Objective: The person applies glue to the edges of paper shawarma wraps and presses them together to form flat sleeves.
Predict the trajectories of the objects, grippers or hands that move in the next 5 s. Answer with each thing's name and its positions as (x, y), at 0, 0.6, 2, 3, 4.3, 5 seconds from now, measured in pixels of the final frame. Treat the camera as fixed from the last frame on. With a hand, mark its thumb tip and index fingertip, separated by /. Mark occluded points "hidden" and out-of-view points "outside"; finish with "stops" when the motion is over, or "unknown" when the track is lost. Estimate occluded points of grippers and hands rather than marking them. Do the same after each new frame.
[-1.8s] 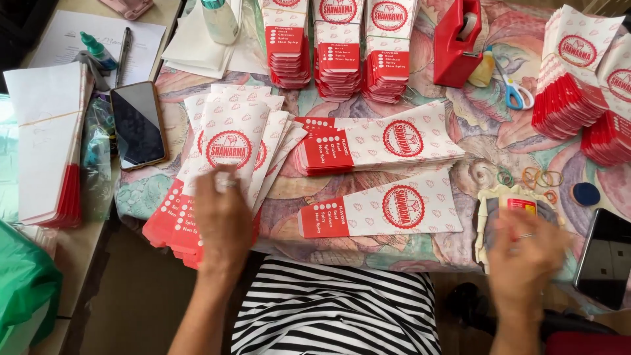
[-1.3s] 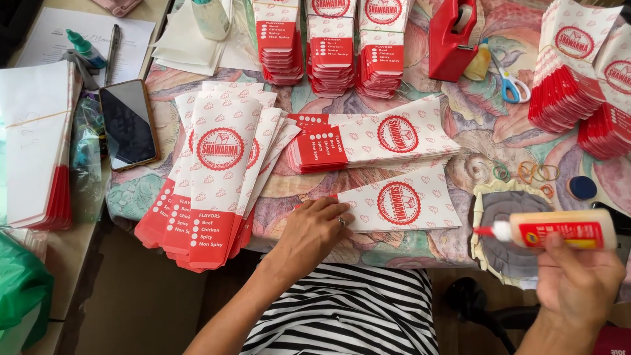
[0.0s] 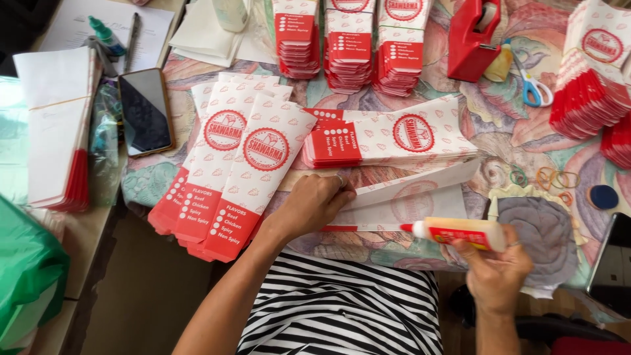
white glue bottle with red cap: (459, 234) (446, 218) (533, 226) stops
red and white shawarma paper sleeve: (392, 202) (392, 198) (384, 206) (381, 202) (382, 207) (367, 233)
left hand: (350, 195)/(337, 199) (350, 192)/(333, 199) (354, 221)/(348, 220) (358, 231)/(358, 224) (324, 216)/(315, 183) (350, 248)/(377, 223)
right hand: (457, 242)/(480, 233) (458, 226)/(475, 219) (436, 235)/(431, 232) (399, 227)/(414, 177) (394, 282)/(425, 225) (426, 171)/(425, 135)

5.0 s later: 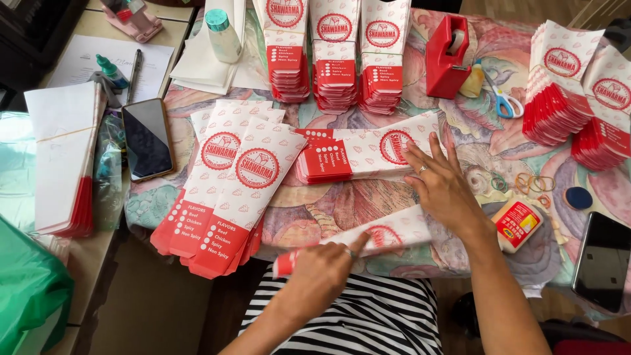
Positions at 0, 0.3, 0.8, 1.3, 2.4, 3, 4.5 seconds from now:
white glue bottle with red cap: (515, 226) (515, 226) (508, 228) (508, 238) (507, 238) (385, 235) (508, 237)
red and white shawarma paper sleeve: (357, 242) (240, 187) (226, 189) stops
red and white shawarma paper sleeve: (375, 152) (378, 198) (375, 216) (380, 213) (380, 211) (377, 210) (376, 215)
left hand: (342, 257)/(365, 231) (213, 192)/(200, 174) (347, 234)/(347, 221) (336, 217)/(334, 231) (340, 211)/(321, 218) (341, 207)/(321, 211) (344, 238)/(345, 238)
right hand: (408, 181)/(404, 148) (403, 214)/(405, 207) (494, 229)/(557, 217) (511, 252)/(527, 219) (508, 245)/(529, 240) (388, 246)/(397, 234) (436, 236)/(432, 238)

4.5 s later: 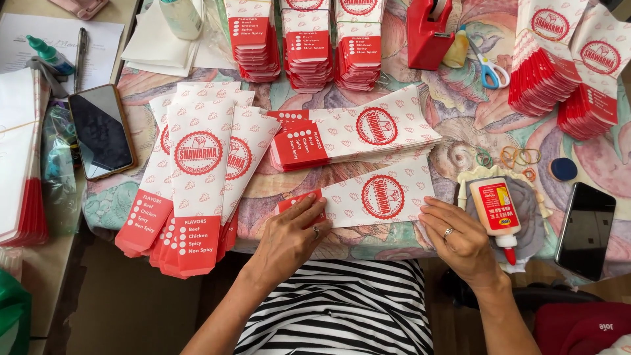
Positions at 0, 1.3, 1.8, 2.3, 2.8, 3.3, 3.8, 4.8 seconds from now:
red and white shawarma paper sleeve: (360, 200) (359, 201) (345, 211) (345, 211) (345, 211) (344, 216) (344, 220) (339, 229)
left hand: (328, 226)/(330, 226) (298, 225)/(284, 194) (333, 232)/(326, 195) (332, 233)/(327, 197) (338, 240)/(342, 215) (340, 242)/(342, 236) (336, 243)/(340, 241) (336, 248)/(337, 243)
right hand: (423, 218)/(419, 220) (381, 222)/(384, 168) (369, 225)/(378, 181) (387, 234)/(417, 180) (421, 262)/(427, 236) (407, 246)/(403, 244) (406, 246)/(405, 248) (400, 225)/(418, 183)

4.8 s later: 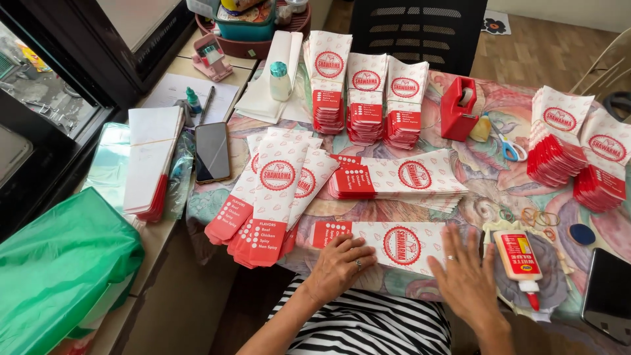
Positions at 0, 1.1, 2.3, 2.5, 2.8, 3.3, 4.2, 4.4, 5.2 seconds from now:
white glue bottle with red cap: (519, 261) (519, 261) (519, 261) (519, 261) (518, 258) (533, 267) (489, 266) (511, 273) (379, 240)
red and white shawarma paper sleeve: (381, 244) (393, 232) (393, 232) (395, 235) (393, 239) (394, 237) (398, 235) (400, 236) (401, 231)
left hand: (376, 263)/(377, 258) (378, 209)/(375, 198) (429, 244)/(433, 232) (377, 240)/(377, 236) (375, 253)/(374, 238) (369, 227)/(364, 231) (367, 221)/(361, 222) stops
right hand: (430, 257)/(447, 225) (413, 256)/(409, 247) (409, 261)/(414, 241) (477, 248)/(482, 239) (498, 265)/(539, 246) (527, 275)/(535, 262) (483, 273)/(503, 264) (505, 280)/(527, 276) (375, 249)/(389, 241)

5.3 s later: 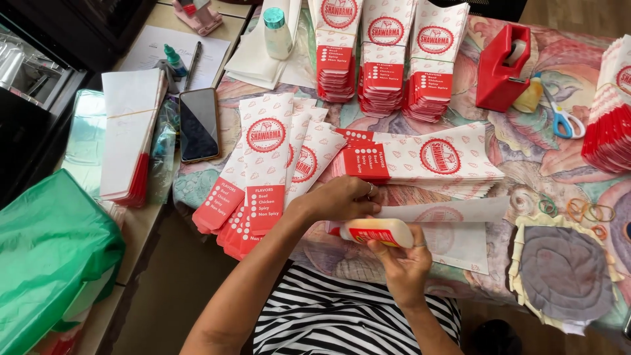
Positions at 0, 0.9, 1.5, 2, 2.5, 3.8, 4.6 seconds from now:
white glue bottle with red cap: (377, 233) (579, 274) (579, 274) (579, 274) (579, 274) (577, 268) (532, 263)
red and white shawarma paper sleeve: (416, 223) (411, 227) (411, 226) (409, 227) (410, 230) (280, 173) (280, 173)
red and white shawarma paper sleeve: (416, 158) (416, 158) (416, 158) (416, 158) (416, 158) (419, 221) (425, 220)
left hand: (377, 210)/(373, 210) (374, 245)/(374, 241) (370, 249)/(377, 241) (418, 259)/(408, 209) (402, 272)/(416, 227) (389, 242)/(391, 224) (383, 210)/(375, 210)
right hand: (370, 244)/(387, 231) (468, 267)/(465, 261) (419, 248)/(433, 206) (425, 256)/(442, 208) (431, 268)/(462, 206) (553, 259)/(583, 269) (534, 268)/(557, 258)

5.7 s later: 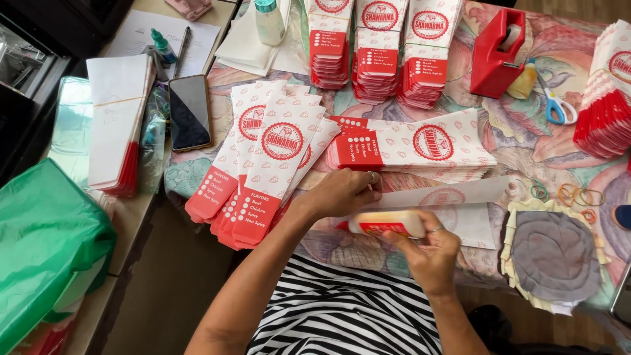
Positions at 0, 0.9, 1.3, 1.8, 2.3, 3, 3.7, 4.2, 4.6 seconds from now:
white glue bottle with red cap: (386, 224) (569, 253) stops
red and white shawarma paper sleeve: (424, 207) (410, 212) (410, 212) (411, 213) (411, 212) (411, 214) (416, 215) (411, 215) (410, 216)
left hand: (377, 195)/(372, 194) (376, 227)/(370, 224) (376, 225)/(364, 230) (350, 230)/(382, 224) (377, 234)/(379, 228) (370, 226)/(360, 196) (350, 223)/(348, 196) stops
right hand: (386, 235)/(398, 218) (463, 249)/(463, 242) (463, 246)/(462, 244) (462, 247)/(462, 245) (427, 235)/(441, 186) (427, 240)/(439, 187) (380, 261)/(400, 194) (399, 255)/(430, 202) (461, 287)/(495, 244)

